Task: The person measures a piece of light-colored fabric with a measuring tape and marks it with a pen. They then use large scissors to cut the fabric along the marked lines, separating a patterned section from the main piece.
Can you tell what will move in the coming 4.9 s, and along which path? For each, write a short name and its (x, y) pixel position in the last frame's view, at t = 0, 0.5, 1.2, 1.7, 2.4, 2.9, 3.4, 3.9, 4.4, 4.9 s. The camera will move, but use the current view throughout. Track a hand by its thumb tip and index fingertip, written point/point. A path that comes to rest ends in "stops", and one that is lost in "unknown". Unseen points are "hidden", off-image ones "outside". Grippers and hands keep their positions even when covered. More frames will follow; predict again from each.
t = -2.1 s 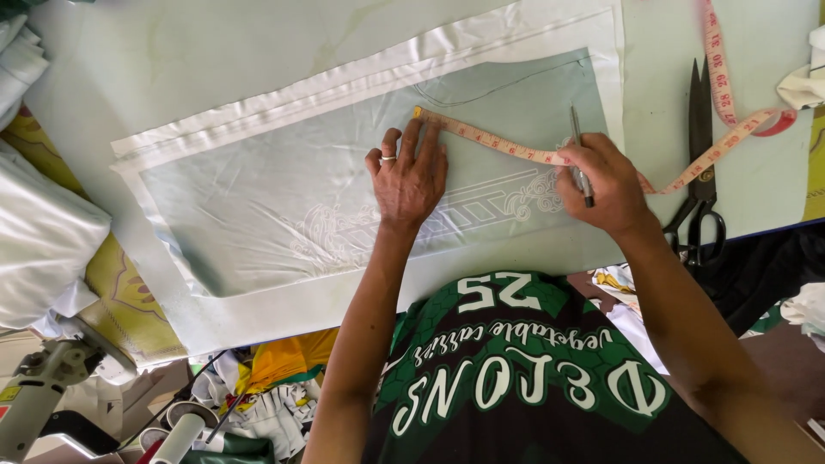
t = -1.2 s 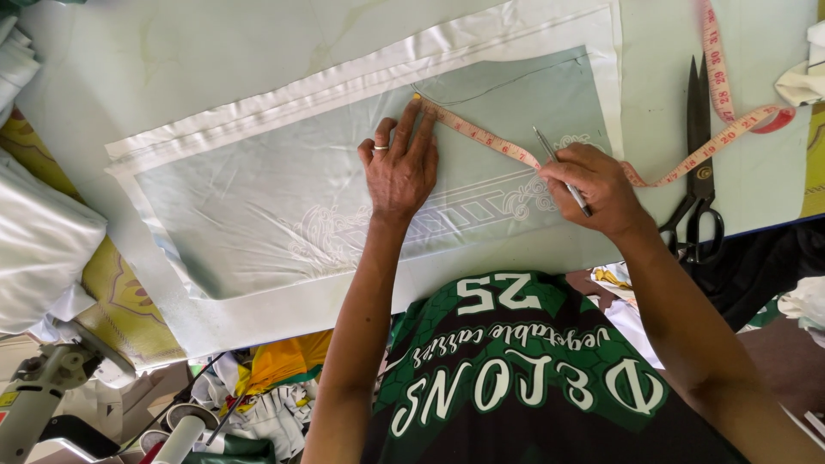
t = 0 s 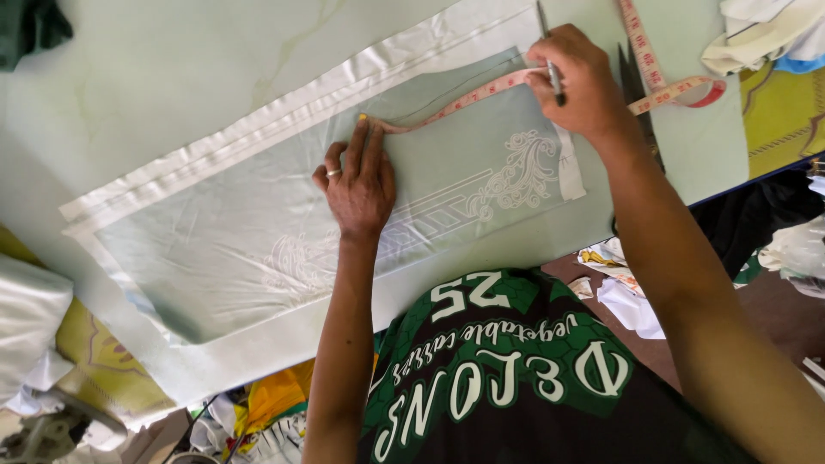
pink measuring tape: (522, 77) (551, 146) (504, 163) (472, 184) (446, 224) (482, 191) (496, 186) (487, 186) (472, 201) (495, 188)
pen: (550, 62) (601, 131) (579, 149) (547, 169) (536, 185) (626, 127) (619, 138) (607, 136) (623, 128) (631, 141)
left hand: (373, 153)/(378, 127) (353, 189)/(351, 191) (187, 354)/(183, 346) (188, 364)/(170, 366) (230, 322)/(205, 316) (214, 326)/(200, 321) (216, 325)/(203, 320) (217, 326)/(201, 319) (217, 329)/(199, 323) (219, 314)/(203, 321)
right hand: (531, 72)/(535, 66) (562, 149)/(573, 142) (564, 154)/(562, 150) (527, 176)/(525, 167) (515, 190)/(516, 188) (601, 144)/(598, 135) (605, 137)/(607, 137) (602, 131)/(601, 132) (603, 133)/(604, 126) (614, 147)/(613, 144)

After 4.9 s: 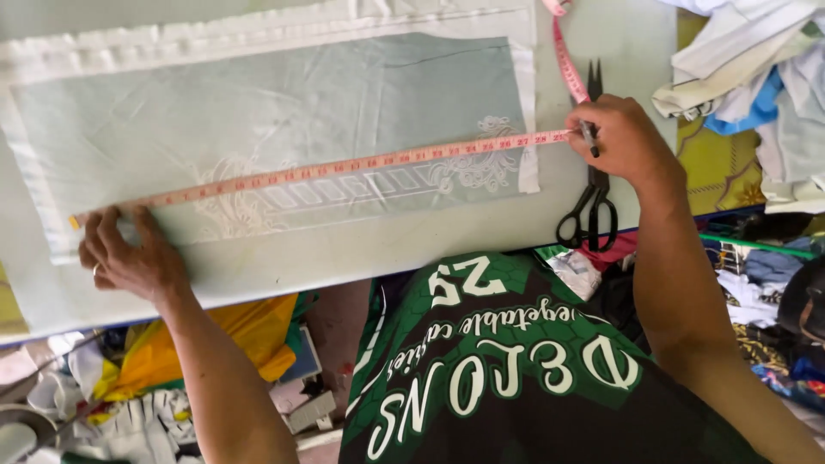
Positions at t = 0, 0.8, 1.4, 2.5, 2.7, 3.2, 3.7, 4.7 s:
pink measuring tape: (464, 148) (646, 111) (588, 169) (592, 162) (596, 160) (639, 145) (646, 147) hidden
pen: (589, 135) (596, 181) (601, 168) (606, 160) (607, 160) (528, 231) (516, 229) hidden
left hand: (139, 210)/(117, 212) (546, 201)/(553, 193) (468, 176)/(466, 165) (480, 182)/(470, 161) (479, 182)/(469, 162) (478, 182)/(470, 161) (478, 183)/(470, 163) (472, 227)/(473, 209)
right hand: (574, 139)/(574, 136) (575, 190)/(570, 173) (590, 156)/(595, 162) (594, 154)/(601, 158) (593, 153)/(600, 152) (502, 211)/(502, 203) (492, 212)/(491, 206) unknown

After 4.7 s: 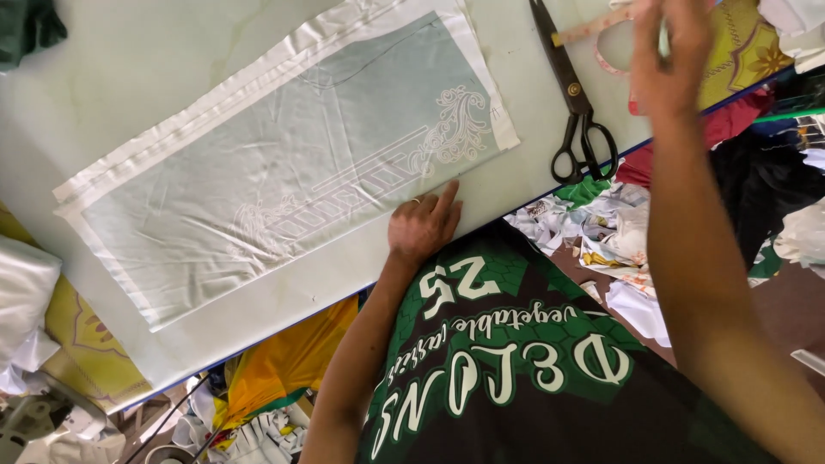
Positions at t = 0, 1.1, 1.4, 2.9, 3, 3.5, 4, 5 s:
pen: hidden (508, 161) (506, 159) (522, 146) (525, 146) (626, 73) hidden hidden
large black scissors: (574, 93) (574, 93) (574, 93) (574, 93) (574, 93) (574, 93) (574, 93) (534, 208)
left hand: (460, 204)/(455, 186) (459, 202)/(461, 180) (459, 202)/(461, 180) (460, 202)/(461, 179) (459, 202)/(461, 179) (461, 202)/(459, 180) (467, 199)/(465, 180) (429, 105)/(431, 67)

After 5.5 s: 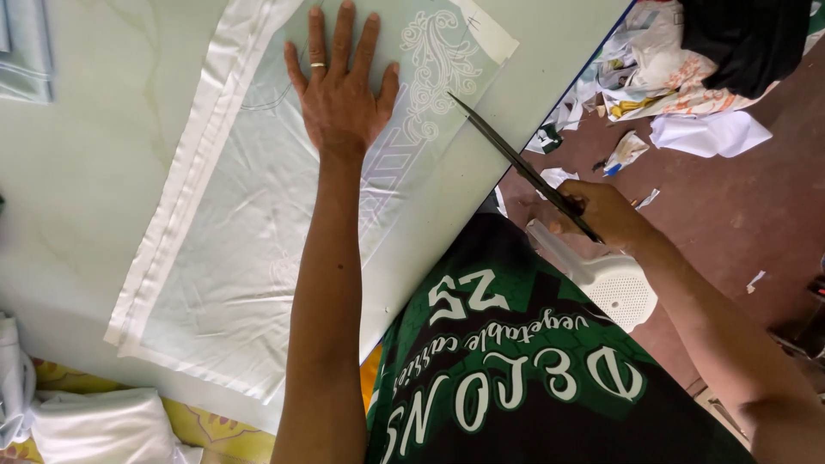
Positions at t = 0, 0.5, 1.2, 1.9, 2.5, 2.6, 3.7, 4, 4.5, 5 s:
large black scissors: (531, 174) (515, 163) (514, 166) (493, 185) (459, 179) (455, 178) (427, 147) (426, 137) (447, 136) (582, 142)
pale patterned fabric: (286, 187) (286, 187) (287, 187) (287, 187) (288, 190) (287, 190) (286, 197) (285, 197) (286, 195) (296, 211)
left hand: (394, 61)/(373, 14) (396, 62)/(373, 15) (398, 57)/(377, 15) (403, 67)/(389, 21) (396, 79)/(375, 39) (396, 80)/(374, 41) (391, 82)/(368, 48) (390, 82)/(367, 48) (395, 78)/(376, 35) (399, 109)/(390, 86)
right hand: (547, 227)/(558, 214) (529, 224)/(549, 205) (524, 222)/(549, 214) (489, 238)/(510, 240) (445, 227)/(471, 243) (441, 228)/(467, 245) (401, 183)/(434, 211) (398, 171)/(428, 201) (431, 176)/(444, 200) (591, 200)/(604, 214)

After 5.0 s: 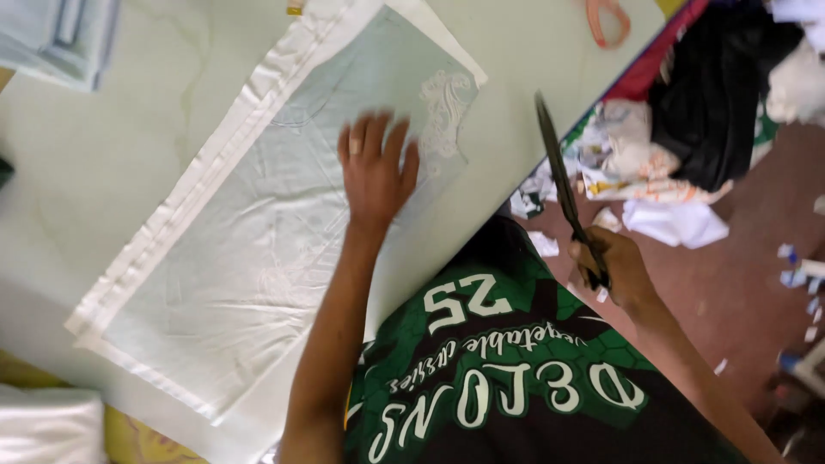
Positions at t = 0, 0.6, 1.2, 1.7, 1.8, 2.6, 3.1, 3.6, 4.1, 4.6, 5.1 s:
large black scissors: (565, 193) (553, 122) (534, 112) (526, 114) (526, 113) (510, 101) (489, 84) (470, 70) (447, 53) (434, 40) (437, 30)
left hand: (412, 141)/(408, 119) (466, 148)/(457, 137) (481, 119)/(466, 100) (479, 118)/(466, 101) (480, 118)/(466, 102) (479, 119)/(466, 103) (479, 119)/(466, 105) (479, 120)/(466, 105) (477, 121)/(466, 106) (481, 122)/(468, 106) (488, 120)/(472, 107)
right hand: (570, 245)/(579, 259) (593, 166)/(606, 161) (571, 160)/(587, 158) (556, 164)/(575, 159) (556, 162)/(575, 160) (538, 150)/(566, 149) (515, 132)/(546, 129) (488, 119)/(525, 116) (463, 101)/(501, 99) (445, 90)/(485, 87) (450, 70)/(486, 72)

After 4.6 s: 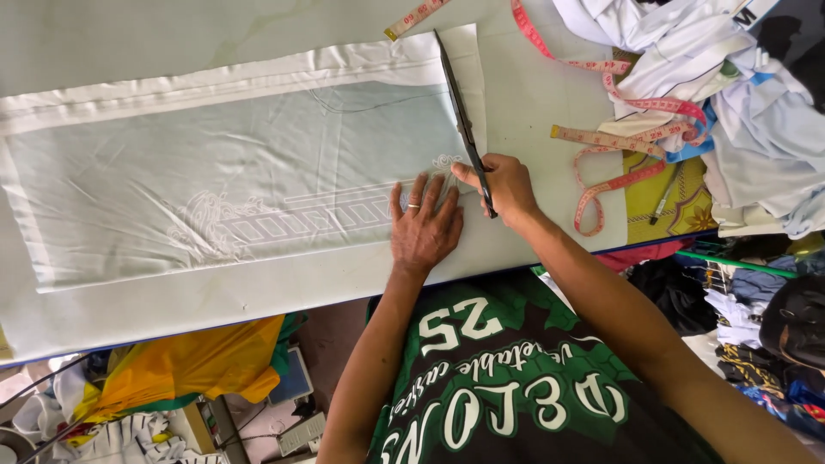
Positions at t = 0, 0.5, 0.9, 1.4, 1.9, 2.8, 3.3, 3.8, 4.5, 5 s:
large black scissors: (465, 129) (472, 124) (527, 124) (523, 126) (525, 126) (563, 158) (535, 116) (524, 119) (528, 116) (511, 120)
pale patterned fabric: (245, 165) (245, 165) (245, 165) (263, 198) (269, 190) (281, 198) (294, 208) stops
narrow white fabric strip: hidden (479, 84) (538, 90) stops
left hand: (457, 208)/(456, 191) (463, 211)/(459, 194) (371, 242)/(363, 231) (426, 254)/(420, 239) (427, 258)/(422, 244) (479, 240)/(467, 220) (474, 239)/(467, 221) (475, 233)/(468, 217) stops
right hand: (449, 167)/(477, 187) (461, 156)/(485, 178) (510, 171)/(544, 150) (516, 185)/(539, 147) (521, 184)/(542, 145) (592, 194)/(601, 186) (587, 133)/(582, 117) (577, 137)/(574, 117) (577, 135)/(585, 113) (563, 142)/(571, 116)

